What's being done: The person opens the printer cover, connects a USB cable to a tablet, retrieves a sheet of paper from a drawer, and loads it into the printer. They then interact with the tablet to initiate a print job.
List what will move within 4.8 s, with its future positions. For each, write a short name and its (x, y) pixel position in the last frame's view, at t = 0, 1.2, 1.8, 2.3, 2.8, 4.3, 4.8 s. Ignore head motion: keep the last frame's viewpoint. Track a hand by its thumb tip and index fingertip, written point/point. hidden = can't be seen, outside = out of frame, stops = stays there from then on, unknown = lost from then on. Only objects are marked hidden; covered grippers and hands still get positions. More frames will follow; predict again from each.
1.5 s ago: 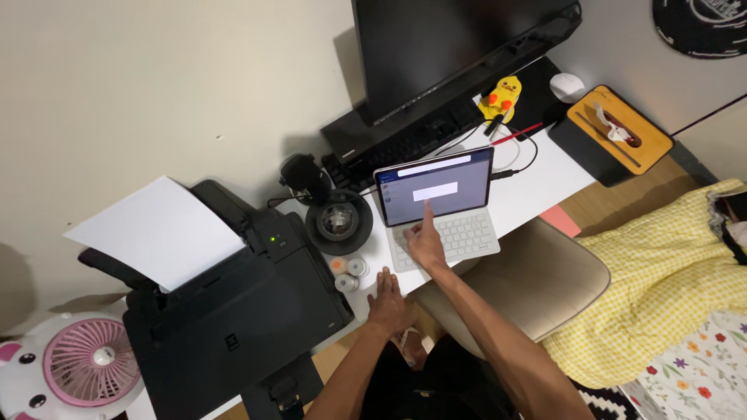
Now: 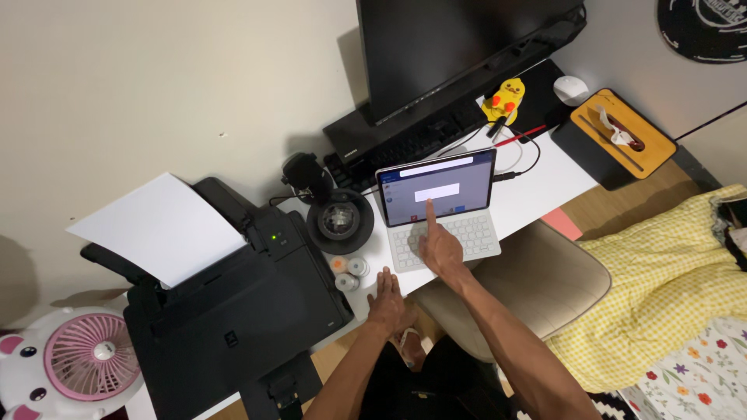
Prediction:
right hand: (422, 237)/(434, 199) (454, 253)/(469, 217) (460, 256)/(476, 223) (429, 225)/(432, 183) (441, 208)/(440, 165) (418, 213)/(417, 170) (497, 209)/(533, 174)

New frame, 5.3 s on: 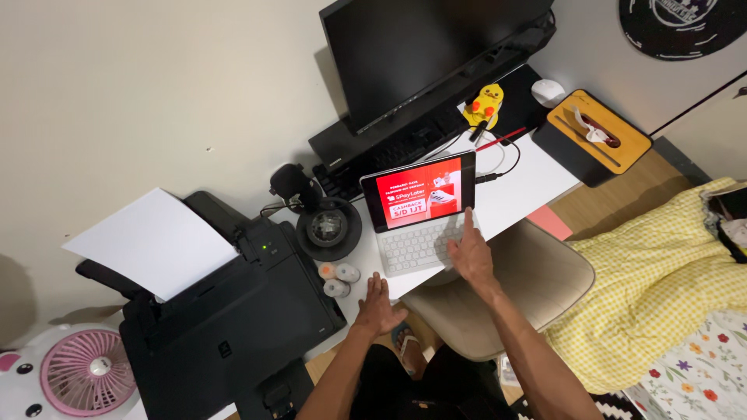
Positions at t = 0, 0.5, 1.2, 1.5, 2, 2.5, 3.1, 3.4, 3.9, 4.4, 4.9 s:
white paper sheets: (155, 243) (155, 243) (155, 243) (155, 243) (155, 243) (155, 243) (155, 243) (155, 243) (145, 258) (126, 265) (126, 265)
left hand: (405, 313)/(381, 279) (406, 315)/(382, 280) (410, 316)/(385, 280) (414, 313)/(385, 279) (421, 334)/(402, 311) (279, 399)/(266, 386) (220, 396)/(202, 378) (182, 369)/(171, 358) (140, 271)/(110, 258) (133, 347)/(117, 335) (163, 394)/(144, 392)
right hand: (450, 242)/(471, 208) (423, 241)/(444, 214) (441, 279)/(454, 251) (438, 296)/(443, 267) (440, 319)/(441, 314) (373, 336)/(371, 327) (263, 358)/(255, 337) (236, 321)/(237, 302) (187, 234)/(185, 200) (227, 282)/(230, 254) (305, 329)/(324, 296)

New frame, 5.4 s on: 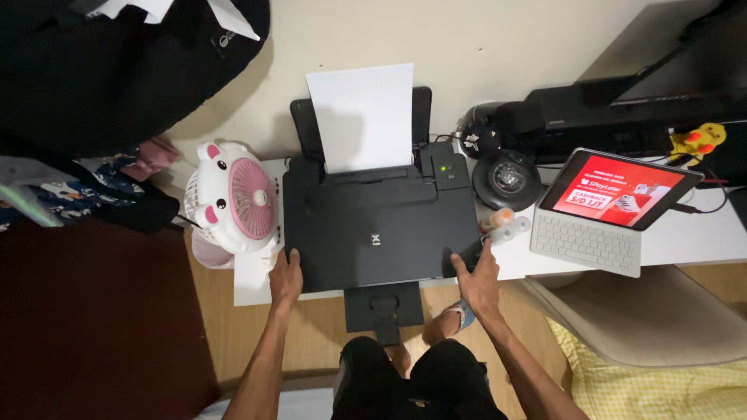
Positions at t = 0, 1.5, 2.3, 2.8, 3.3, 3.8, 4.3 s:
black printer: (378, 224) (380, 239) (370, 229) stops
left hand: (294, 250)/(287, 246) (296, 265)/(287, 260) (296, 229)/(282, 218) (321, 188)/(323, 184) (322, 187)/(329, 186) (323, 164)/(320, 162) (326, 159)/(324, 154)
right hand: (454, 257)/(490, 241) (461, 272)/(489, 260) (444, 239)/(463, 221) (404, 193)/(410, 179) (406, 185)/(405, 179) (404, 157)/(415, 145) (399, 157)/(404, 148)

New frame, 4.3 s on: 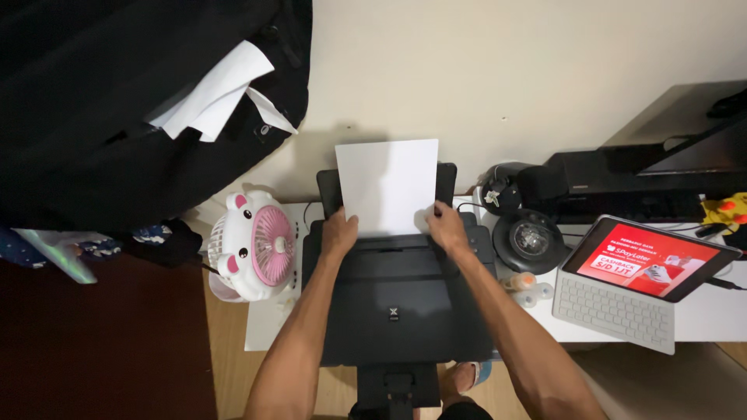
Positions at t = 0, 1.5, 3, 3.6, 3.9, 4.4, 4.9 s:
left hand: (353, 215)/(351, 206) (367, 339)/(347, 307) (377, 349)/(353, 315) stops
right hand: (428, 213)/(433, 202) (468, 360)/(472, 321) stops

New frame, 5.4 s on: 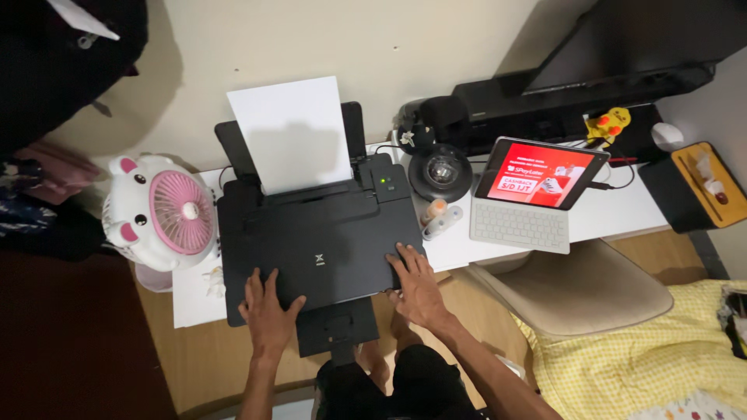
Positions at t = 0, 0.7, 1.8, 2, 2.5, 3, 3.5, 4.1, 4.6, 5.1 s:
left hand: (303, 299)/(274, 271) (302, 296)/(273, 268) (301, 297)/(272, 268) (301, 297)/(271, 268) (301, 301)/(271, 272) (304, 302)/(275, 274) (303, 299)/(274, 271) (301, 295)/(274, 268) (375, 283)/(369, 262) (447, 289)/(450, 269)
right hand: (390, 294)/(390, 256) (527, 211)/(539, 199) (558, 183)/(592, 165) (555, 188)/(589, 168) (411, 270)/(409, 257) (371, 284)/(372, 272) (377, 272)/(380, 268) (483, 204)/(486, 196) (473, 216)/(478, 197) (475, 206)/(477, 192)

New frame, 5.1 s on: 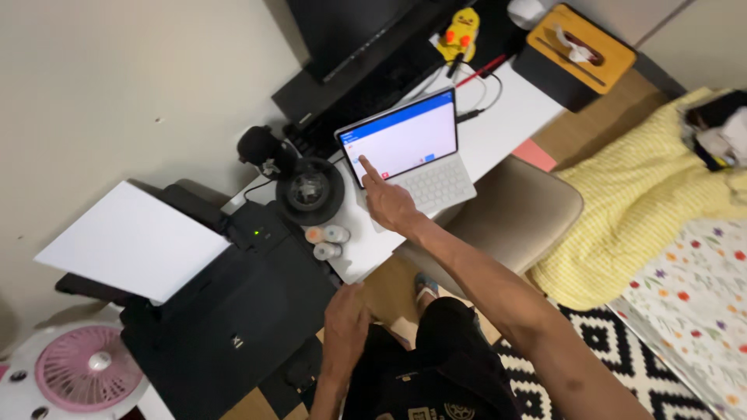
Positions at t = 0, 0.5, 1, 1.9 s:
left hand: (366, 306)/(360, 284) (378, 306)/(367, 290) (350, 314)/(339, 296) (371, 296)/(358, 284)
right hand: (371, 197)/(368, 180) (381, 202)/(377, 187) (422, 225)/(419, 209) (436, 245)/(433, 219)

